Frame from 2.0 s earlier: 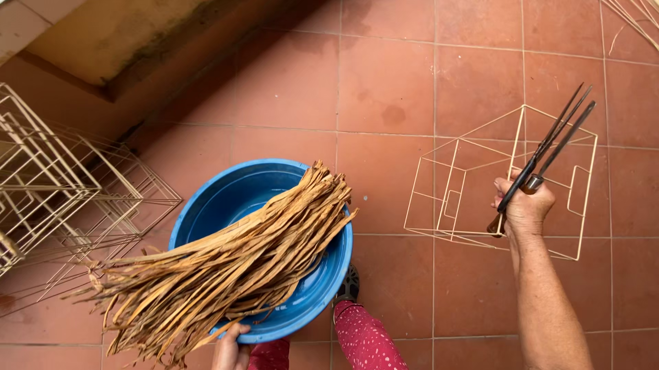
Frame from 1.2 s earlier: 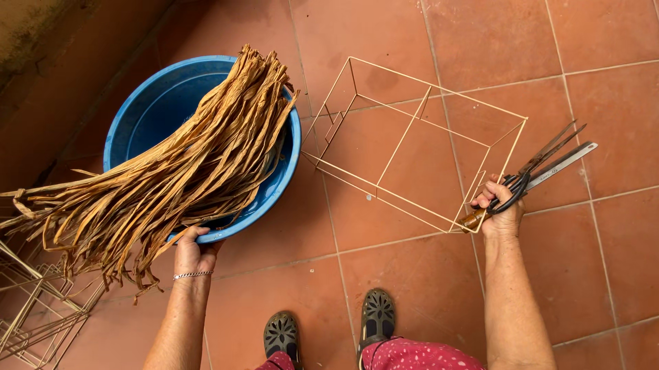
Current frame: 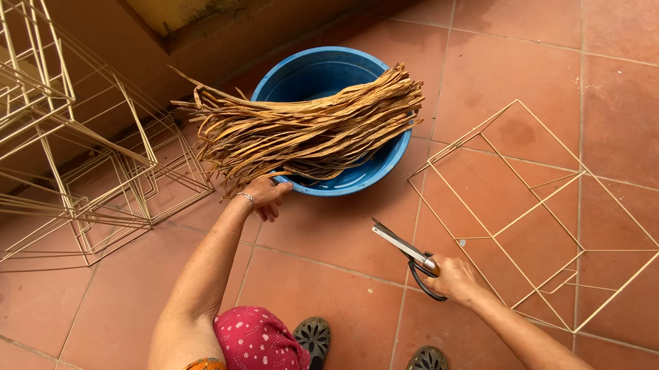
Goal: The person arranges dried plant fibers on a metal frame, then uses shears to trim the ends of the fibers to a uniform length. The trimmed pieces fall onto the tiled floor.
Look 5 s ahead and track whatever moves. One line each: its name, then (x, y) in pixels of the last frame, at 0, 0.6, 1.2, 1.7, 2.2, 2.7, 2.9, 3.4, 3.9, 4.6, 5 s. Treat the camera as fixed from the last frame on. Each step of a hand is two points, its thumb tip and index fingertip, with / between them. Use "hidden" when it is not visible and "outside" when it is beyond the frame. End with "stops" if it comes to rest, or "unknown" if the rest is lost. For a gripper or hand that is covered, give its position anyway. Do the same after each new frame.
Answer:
rectangular metal wire frame: (535, 214) (535, 214) (535, 214) (535, 214) (535, 214) (535, 214) (535, 214) (535, 214) (535, 214) (530, 219) (508, 218)
black metal shears: (412, 257) (388, 250) stops
knife with wooden handle: (412, 253) (387, 257) (386, 251) (392, 253) stops
bundle of dried plant fibers: (304, 128) (307, 124) (302, 127) (321, 144) (356, 160) (393, 157) (444, 146) (526, 152) (498, 165) (497, 168) (570, 142)
left hand: (290, 186)/(278, 204) (323, 160)/(316, 92) (308, 132)/(302, 124) (320, 166)/(320, 158) (325, 197)/(333, 166) (352, 211)/(354, 183) (395, 216)/(402, 171) (491, 210)/(486, 178) (468, 181)/(456, 183) (461, 188)/(458, 171) (519, 273)/(505, 244)
right hand: (424, 280)/(428, 266) (413, 269)/(402, 247) (403, 249)/(403, 242) (389, 138)/(354, 126) (400, 148)/(385, 127) (433, 141)/(422, 128) (509, 106)/(501, 93) (622, 109)/(600, 100) (579, 149)/(588, 145) (637, 188)/(641, 196) (634, 218)/(631, 232)

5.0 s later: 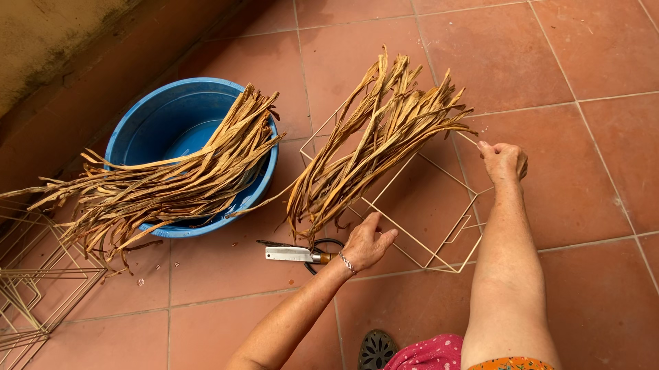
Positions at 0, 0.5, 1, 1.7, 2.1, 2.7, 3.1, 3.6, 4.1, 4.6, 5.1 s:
rectangular metal wire frame: (396, 183) (428, 147) (393, 151) (396, 150) (403, 154) (394, 151) stops
bundle of dried plant fibers: (173, 185) (173, 185) (173, 185) (184, 173) (191, 178) (184, 155) (193, 179) (221, 189) (294, 170) (404, 132) (406, 150)
left hand: (397, 233)/(382, 210) (397, 217)/(386, 188) (329, 191)/(333, 170) (212, 191)/(188, 142) (216, 192)/(205, 156) (202, 162)/(198, 152) (218, 209)/(214, 184) (237, 224)/(228, 191) (241, 183)/(239, 175) (344, 127)/(350, 119) (370, 179)/(384, 124)
right hand: (482, 145)/(487, 157) (499, 163)/(494, 167) (450, 191)/(447, 183) (445, 196)/(449, 190) (452, 202)/(463, 197) (362, 186)/(371, 170) (247, 164)/(228, 168) (249, 158)/(248, 147) (374, 159)/(365, 135) (510, 158)/(507, 149) (477, 180)/(478, 180)

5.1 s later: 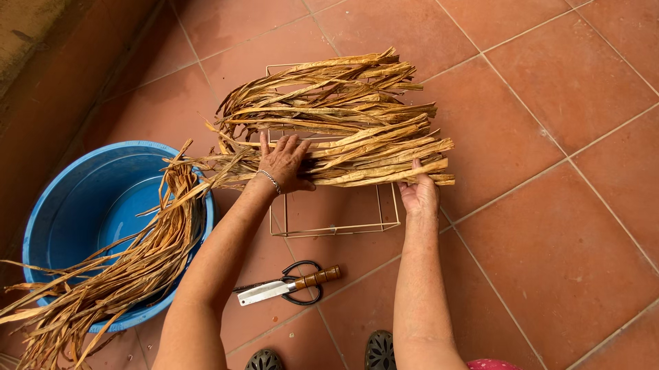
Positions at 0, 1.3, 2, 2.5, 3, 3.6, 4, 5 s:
blue plastic basin: (118, 235) (118, 235) (110, 268) (127, 236) (136, 234) stops
rectangular metal wire frame: (333, 154) (333, 154) (322, 162) (336, 138) (366, 102) (386, 159) stops
knife with wooden handle: (290, 286) (290, 286) (290, 286) (290, 286) (290, 286) (290, 286) (290, 286) outside
bundle of dried plant fibers: (335, 161) (371, 149) stops
bundle of dried plant fibers: (124, 265) (124, 265) (125, 294) (130, 265) (137, 268) (126, 271) stops
left hand: (315, 195)/(310, 137) (294, 189)/(296, 168) (159, 315)/(159, 299) (159, 297)/(158, 287) (159, 293)/(164, 276) (157, 291)/(164, 277) (149, 311)/(162, 301) outside
right hand: (417, 161)/(419, 158) (449, 174)/(445, 179) (386, 190)/(381, 192) (394, 156)/(390, 158) (423, 114)/(425, 116) (476, 169)/(478, 173) (259, 225)/(244, 212) (167, 257)/(164, 258)

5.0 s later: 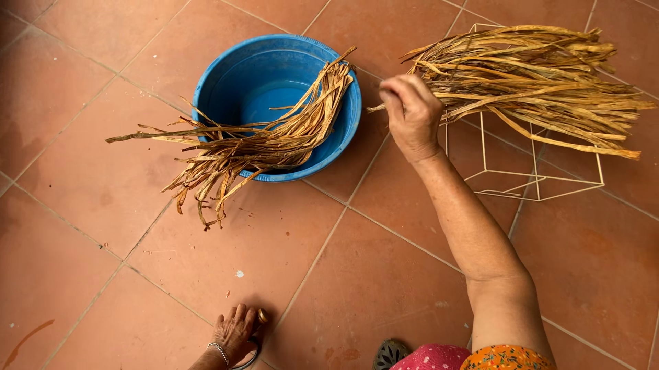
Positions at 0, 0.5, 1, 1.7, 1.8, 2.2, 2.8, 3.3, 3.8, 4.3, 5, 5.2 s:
black metal shears: (247, 355) (247, 355) (247, 355) outside outside (172, 362) (150, 321) outside outside outside stops
knife with wooden handle: (250, 325) (217, 344) (183, 337) outside outside (131, 353) outside outside outside outside stops
left hand: (254, 346)/(253, 312) (263, 329)/(263, 319) (233, 323)/(233, 318) (197, 338)/(203, 319) (210, 341)/(213, 322) (228, 365)/(235, 345) (217, 355)/(233, 337) (324, 269)/(339, 245) (413, 223)/(423, 213) (474, 185)/(491, 161) (466, 176)/(480, 169) (470, 175)/(484, 168)

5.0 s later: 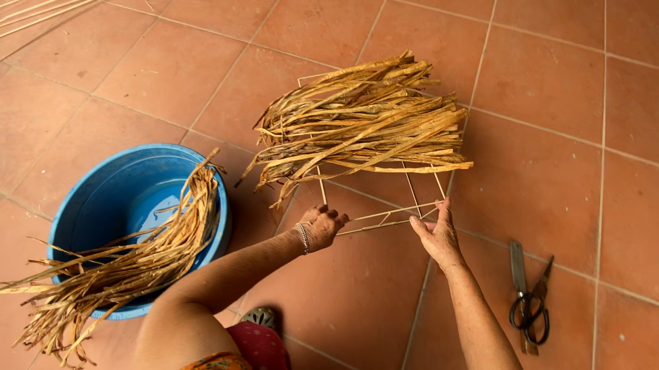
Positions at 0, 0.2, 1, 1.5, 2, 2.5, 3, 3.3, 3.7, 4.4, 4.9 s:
bundle of dried plant fibers: (139, 265) (139, 265) (139, 265) (153, 319) (158, 320) (161, 311) (206, 298) (210, 291) (212, 301) (221, 223) (267, 307)
left hand: (330, 232)/(343, 220) (333, 230)/(346, 219) (339, 233)/(354, 210) (200, 262)/(197, 243) (222, 293)/(207, 271) (189, 270)/(186, 257) (246, 250)/(242, 236) (239, 250)/(237, 243) (238, 282)/(230, 253) (146, 291)/(140, 288) (212, 327)/(218, 299)
right hand: (413, 222)/(444, 202) (397, 244)/(413, 226) (342, 329)/(351, 316) (266, 273)/(274, 263) (250, 236)/(251, 236) (195, 270)/(196, 238) (248, 229)/(241, 224) (265, 230)/(258, 220) (259, 226)/(255, 229) (259, 173)/(257, 181) (289, 213)/(287, 220)

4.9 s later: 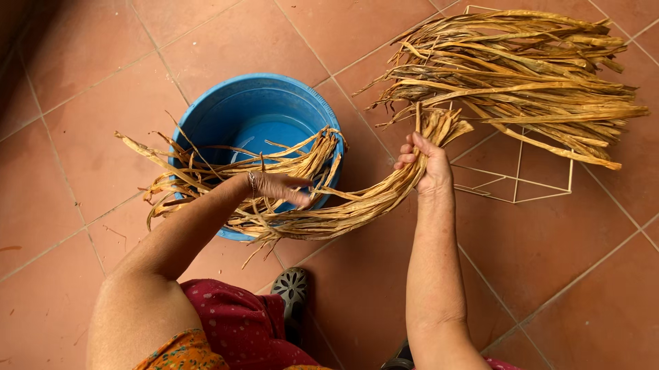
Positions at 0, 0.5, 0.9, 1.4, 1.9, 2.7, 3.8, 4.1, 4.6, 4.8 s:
bundle of dried plant fibers: (355, 209) (346, 209) (341, 208) (399, 167) (519, 110) (499, 119) stops
left hand: (308, 203)/(310, 186) (338, 170)/(324, 163) (331, 170)/(321, 172) (366, 214)/(368, 206) (438, 104)/(440, 87) (429, 108)/(441, 79) (312, 180)/(299, 142) (324, 184)/(307, 138) (310, 207)/(309, 150) (300, 212)/(309, 155)
right hand: (418, 133)/(412, 138) (402, 150)/(399, 148) (404, 155)/(401, 150) (504, 107)/(492, 112) outside (614, 150)/(633, 164) (493, 155)/(495, 155) (485, 155)/(489, 152) (463, 148)/(466, 143) (442, 146)/(444, 141)

